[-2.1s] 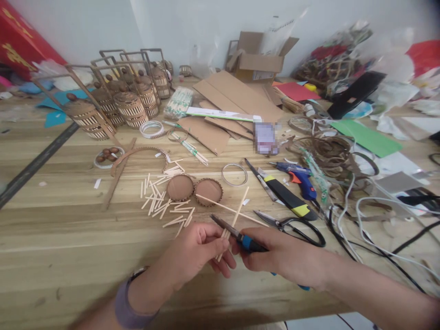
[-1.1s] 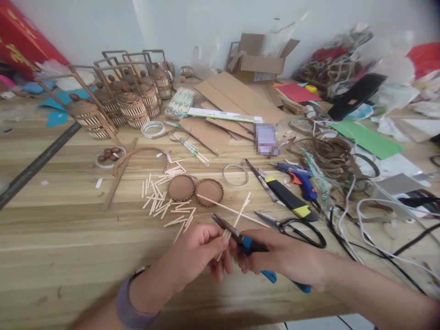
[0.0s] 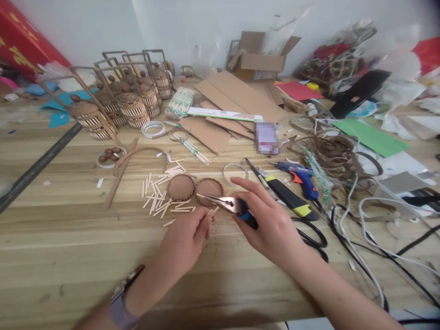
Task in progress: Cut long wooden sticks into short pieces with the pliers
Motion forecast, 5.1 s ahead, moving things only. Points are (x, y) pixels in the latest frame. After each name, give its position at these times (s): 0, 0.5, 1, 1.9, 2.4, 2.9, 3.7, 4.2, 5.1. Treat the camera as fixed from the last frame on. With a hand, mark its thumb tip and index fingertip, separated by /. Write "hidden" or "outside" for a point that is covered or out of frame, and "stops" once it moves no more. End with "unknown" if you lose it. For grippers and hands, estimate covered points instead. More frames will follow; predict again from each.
blue-handled pliers: (239, 207) (230, 208) (229, 212) (229, 224) (228, 219) (223, 221) (246, 196) (247, 207) (248, 229)
wooden stick with cut pieces: (214, 212) (216, 214) (216, 215) (216, 239) (213, 203) (216, 205) hidden hidden (235, 213)
left hand: (211, 216)/(210, 232) (199, 224)/(211, 218) (206, 226)/(216, 228) (232, 229)/(223, 242) (224, 216)/(222, 220) (227, 220)/(223, 223) unknown
right hand: (236, 210)/(228, 203) (224, 211)/(230, 210) (224, 212)/(230, 212) (227, 233)/(209, 206) (209, 238)/(213, 197) (210, 234)/(212, 198) (249, 192)/(235, 195) (249, 229)/(231, 214) (265, 260)/(239, 251)

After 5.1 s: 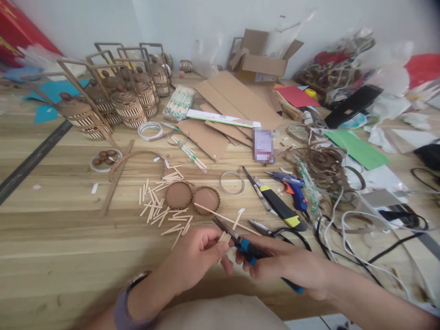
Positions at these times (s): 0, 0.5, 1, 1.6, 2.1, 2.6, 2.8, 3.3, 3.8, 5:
blue-handled pliers: (243, 245) (246, 248) (247, 250) (245, 249) (244, 248) (256, 228) (231, 229) (227, 221) (231, 235) (233, 214)
wooden stick with cut pieces: (232, 230) (235, 235) (236, 234) (234, 237) (234, 234) (221, 225) (215, 233) (215, 225) (215, 228) (192, 219)
left hand: (241, 244)/(243, 262) (236, 245)/(237, 275) (232, 245)/(230, 269) (234, 239)/(234, 262) (233, 238)/(228, 261) (210, 233)/(210, 249) (210, 237)/(216, 250) (210, 229)/(215, 233) (225, 232)/(222, 238) (201, 211)/(202, 217)
right hand: (257, 277)/(233, 266) (260, 281)/(238, 266) (254, 275)/(242, 268) (254, 280)/(240, 266) (252, 275)/(238, 263) (248, 227)/(237, 220) (238, 231)/(226, 227) (233, 224)/(228, 224) (230, 239)/(226, 241) (229, 220)/(229, 215)

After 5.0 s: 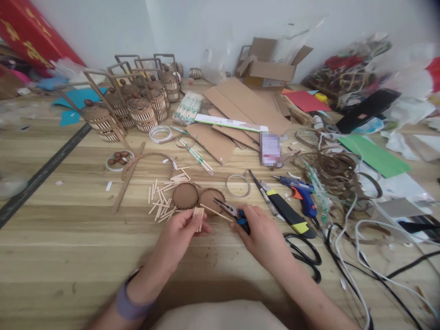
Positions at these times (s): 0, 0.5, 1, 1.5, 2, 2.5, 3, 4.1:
blue-handled pliers: (239, 217) (235, 216) (249, 208) (254, 207) (232, 222) (256, 249) (248, 246) (249, 251)
wooden stick with cut pieces: (198, 219) (179, 207) hidden hidden hidden hidden hidden hidden
long wooden stick: (217, 213) (218, 204) (230, 221) (209, 192) (206, 188) (237, 200) (245, 212) (248, 217)
left hand: (208, 211)/(208, 218) (181, 208)/(184, 209) (223, 234)/(232, 241) (219, 213)/(221, 226) (224, 212)/(227, 219) (234, 234)/(232, 251) (242, 242)/(243, 260) (241, 248)/(239, 265)
right hand: (234, 223)/(235, 217) (237, 223)/(231, 217) (232, 208)/(233, 206) (231, 212)/(235, 200) (220, 229)/(221, 210) (250, 264)/(242, 259) (247, 265)/(247, 263) (243, 264)/(246, 264)

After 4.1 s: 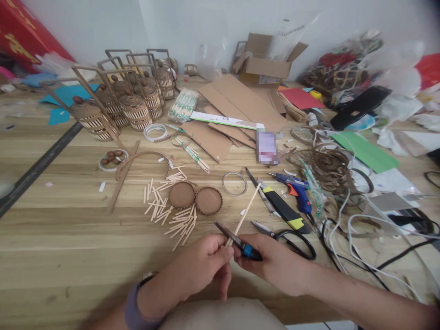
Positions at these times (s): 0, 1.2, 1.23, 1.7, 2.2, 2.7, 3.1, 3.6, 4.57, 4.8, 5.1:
blue-handled pliers: (245, 248) (246, 245) (246, 245) (256, 227) (235, 222) (233, 221) (231, 219) (240, 231) (230, 227) (225, 225) (237, 224)
long wooden stick: (245, 214) (246, 212) (246, 212) (225, 192) (254, 210) (254, 210) (255, 210) (249, 211) (219, 200) (221, 198) (205, 193)
left hand: (238, 245)/(236, 263) (236, 238)/(238, 259) (235, 238)/(237, 259) (214, 219)/(214, 237) (203, 232)/(219, 228) (204, 232)/(214, 231) (210, 227)/(217, 229) (225, 222)/(223, 236) (226, 220)/(222, 226) (229, 224)/(230, 226) (217, 209)/(220, 217)
right hand: (240, 261)/(243, 262) (235, 258)/(244, 259) (234, 257)/(244, 259) (246, 227)/(242, 227) (232, 220)/(229, 219) (228, 219)/(229, 220) (228, 219)/(229, 220) (231, 234)/(222, 229) (217, 234)/(220, 199) (217, 233)/(215, 202) (214, 236)/(223, 215)

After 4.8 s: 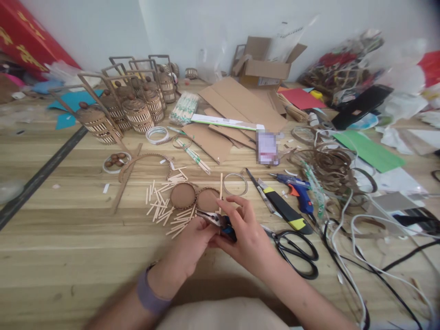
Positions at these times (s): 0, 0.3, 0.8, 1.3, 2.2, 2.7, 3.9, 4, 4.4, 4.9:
blue-handled pliers: (225, 225) (237, 224) (225, 237) (248, 236) (241, 239) (242, 241) (241, 241) (239, 237) (257, 225) (230, 216)
long wooden stick: (221, 198) (205, 194) (214, 192) (226, 206) (234, 218) (236, 216) (235, 215) (236, 212) (227, 204) (221, 220)
left hand: (229, 224)/(230, 226) (217, 209)/(220, 218) (225, 216)/(225, 227) (227, 224)/(231, 235) (235, 234)/(238, 256) (231, 236)/(232, 256) (231, 234)/(229, 255) (226, 230)/(225, 251) (212, 221)/(213, 237) (206, 230)/(216, 229)
right hand: (218, 233)/(215, 202) (215, 236)/(223, 215) (225, 250)/(218, 242) (249, 257)/(241, 249) (247, 260)/(237, 253) (245, 257)/(239, 254) (242, 259)/(234, 253) (239, 256)/(232, 251) (248, 224)/(242, 222) (230, 220)/(228, 216)

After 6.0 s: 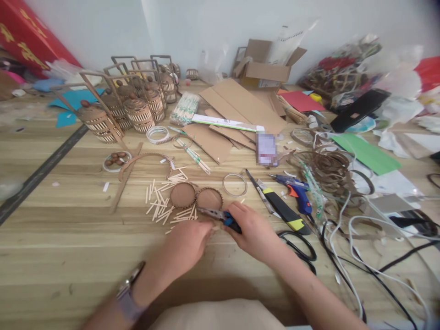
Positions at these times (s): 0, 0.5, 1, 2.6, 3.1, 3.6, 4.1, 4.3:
blue-handled pliers: (227, 218) (228, 225) (222, 231) (246, 243) (241, 240) stops
long wooden stick: (219, 226) (214, 237) (228, 212) (226, 223) (231, 227) stops
left hand: (208, 230)/(214, 239) (228, 225)/(224, 236) (218, 238)/(226, 230) (229, 227)/(225, 245) (236, 231)/(229, 250) (238, 232)/(229, 251) (236, 232)/(227, 256) (237, 232)/(225, 252)
right hand: (227, 223)/(225, 221) (223, 231)/(216, 213) (218, 242)/(210, 209) (241, 254)/(243, 260) (236, 252)/(237, 256) (237, 256)/(237, 258) (237, 255)/(234, 258) (234, 254)/(232, 257)

